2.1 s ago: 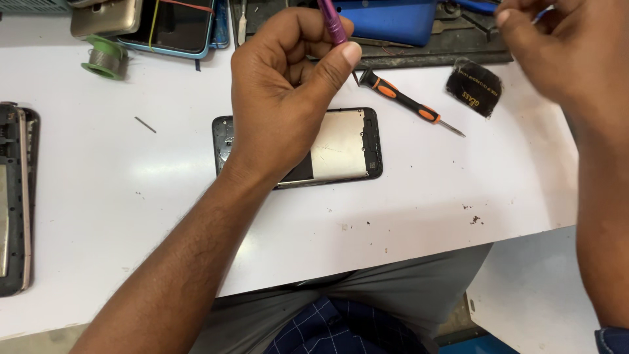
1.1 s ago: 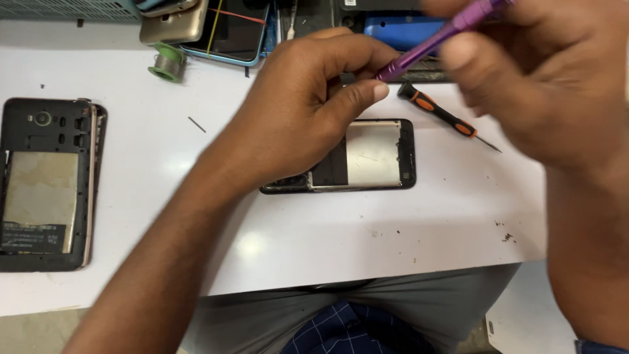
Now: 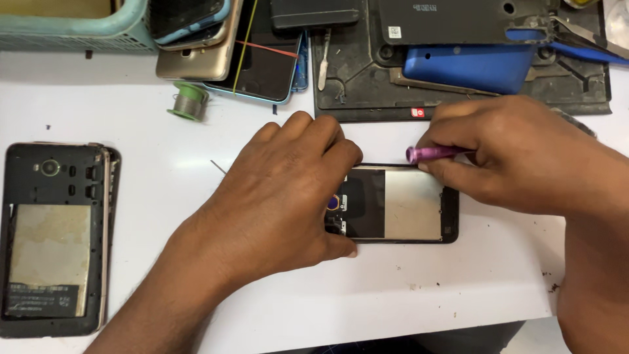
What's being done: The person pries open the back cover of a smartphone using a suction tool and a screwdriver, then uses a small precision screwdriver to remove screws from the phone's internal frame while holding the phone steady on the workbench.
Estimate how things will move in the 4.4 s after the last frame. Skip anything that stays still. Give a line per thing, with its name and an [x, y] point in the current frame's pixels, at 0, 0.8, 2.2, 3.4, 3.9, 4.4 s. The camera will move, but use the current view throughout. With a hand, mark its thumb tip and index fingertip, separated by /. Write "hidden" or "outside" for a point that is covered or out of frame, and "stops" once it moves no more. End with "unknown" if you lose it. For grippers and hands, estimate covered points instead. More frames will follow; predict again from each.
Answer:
purple precision screwdriver: [432, 153] [442, 148] [556, 177] [457, 191] [420, 197] [396, 201]
black opened smartphone with silver plate: [374, 204] [373, 203] [391, 180] [393, 177] [393, 176] [391, 183]
left hand: [344, 258]/[344, 174] [351, 254]/[348, 180] [324, 205]/[332, 127] [324, 215]/[329, 147] [325, 211]/[331, 144] [381, 214]/[414, 168]
right hand: [427, 171]/[424, 154] [433, 166]/[434, 144] [557, 171]/[515, 167] [428, 203]/[458, 162] [417, 228]/[455, 195] [412, 212]/[436, 159]

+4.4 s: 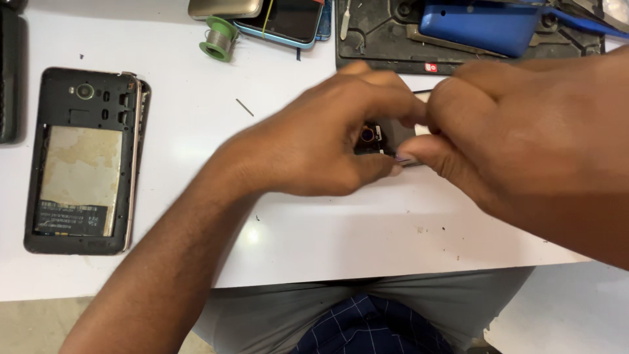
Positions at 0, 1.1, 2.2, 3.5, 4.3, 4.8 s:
purple precision screwdriver: [405, 158] hidden [426, 137] [456, 125] [495, 89] [493, 106]
left hand: [390, 171]/[423, 127] [406, 160]/[414, 143] [393, 165]/[403, 139] [376, 165]/[410, 144] [356, 114]/[380, 90] [312, 138]/[328, 98]
right hand: [419, 169]/[445, 118] [421, 155]/[436, 127] [429, 149]/[415, 126] [421, 148]/[418, 111] [467, 100]/[487, 81] [510, 88]/[522, 90]

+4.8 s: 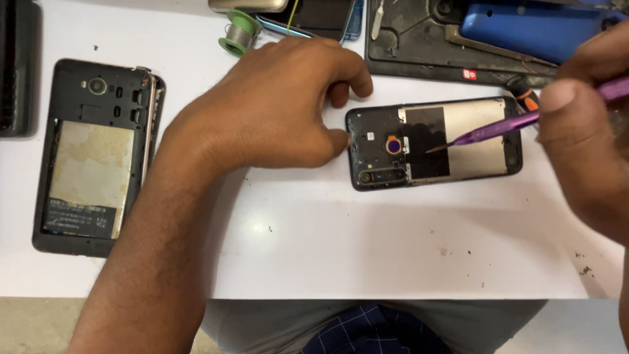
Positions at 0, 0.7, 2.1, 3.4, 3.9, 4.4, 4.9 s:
purple precision screwdriver: [531, 118] [509, 123] [470, 125] hidden [466, 109] [467, 115] [464, 109]
left hand: [330, 141]/[350, 99] [352, 160]/[358, 119] [398, 140]/[419, 93] [440, 147]/[424, 136] [433, 150]/[443, 118] [412, 140]/[425, 128] [418, 144]/[435, 122]
right hand: [552, 100]/[566, 102] [502, 124]/[525, 83] [461, 176]/[459, 103] [445, 144]/[455, 123] [452, 118]/[438, 97] [456, 131]/[431, 105] [443, 129]/[428, 97]

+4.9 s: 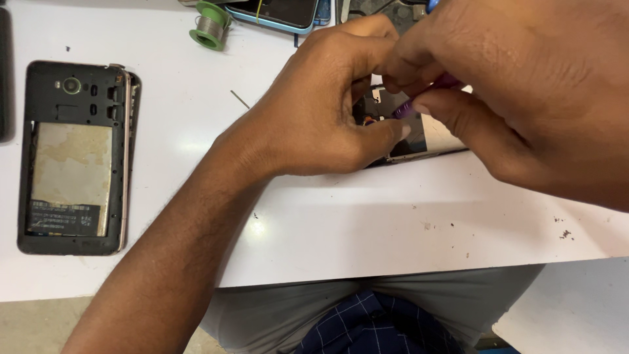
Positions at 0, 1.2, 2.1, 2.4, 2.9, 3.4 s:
purple precision screwdriver: [437, 87] [427, 47] [417, 53] [428, 60] [434, 61] [422, 57]
left hand: [398, 126]/[412, 102] [393, 93]/[395, 83] [398, 88]/[415, 64] [403, 103]/[399, 80] [423, 99]/[394, 79] [432, 97]/[418, 62]
right hand: [419, 108]/[402, 77] [398, 64]/[425, 33] [401, 57]/[440, 43] [425, 78]/[416, 60] [433, 72]/[421, 61] [406, 84]/[412, 59]

